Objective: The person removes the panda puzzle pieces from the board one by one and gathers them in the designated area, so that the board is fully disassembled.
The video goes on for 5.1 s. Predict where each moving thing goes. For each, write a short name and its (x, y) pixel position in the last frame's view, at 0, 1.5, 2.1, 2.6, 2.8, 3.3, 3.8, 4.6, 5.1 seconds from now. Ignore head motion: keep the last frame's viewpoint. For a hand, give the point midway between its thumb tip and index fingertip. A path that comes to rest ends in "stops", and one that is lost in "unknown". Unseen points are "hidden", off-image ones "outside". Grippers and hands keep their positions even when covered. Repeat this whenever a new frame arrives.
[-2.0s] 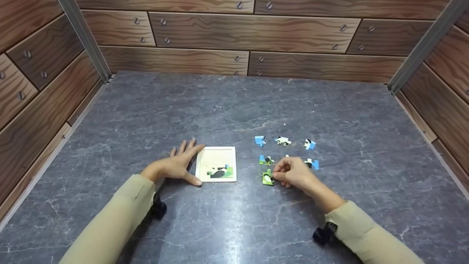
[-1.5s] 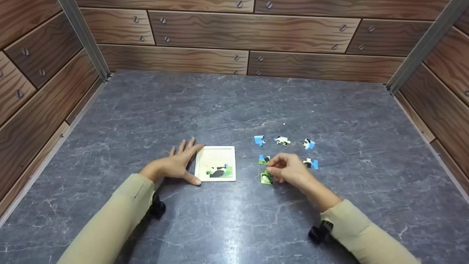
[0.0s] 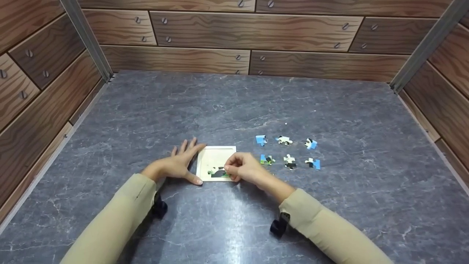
right hand: (233, 171) (223, 173) (224, 173) (224, 171) (224, 171) (224, 171) (224, 174) (228, 173) (233, 173)

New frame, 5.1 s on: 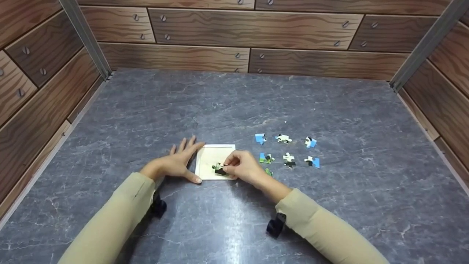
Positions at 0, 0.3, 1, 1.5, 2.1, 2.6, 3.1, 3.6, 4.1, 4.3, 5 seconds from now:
mostly black panda puzzle piece: (219, 169) (223, 169) (242, 170) (264, 171) (285, 173) (292, 180) stops
right hand: (232, 171) (236, 171) (254, 171) (273, 171) (295, 174) (302, 180) (301, 177) (287, 175) (268, 174) (260, 172) (240, 166)

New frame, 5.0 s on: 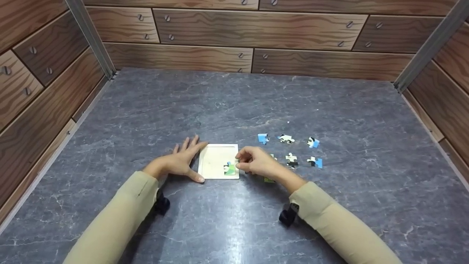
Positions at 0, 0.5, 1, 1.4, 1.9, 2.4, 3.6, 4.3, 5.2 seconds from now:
green corner puzzle piece with blue tip: (230, 169) (230, 169) (230, 169) (230, 168) (229, 169) (228, 168) (261, 166) (290, 163) (321, 181)
right hand: (243, 166) (240, 167) (239, 170) (240, 169) (238, 169) (238, 168) (271, 165) (299, 165) (329, 180)

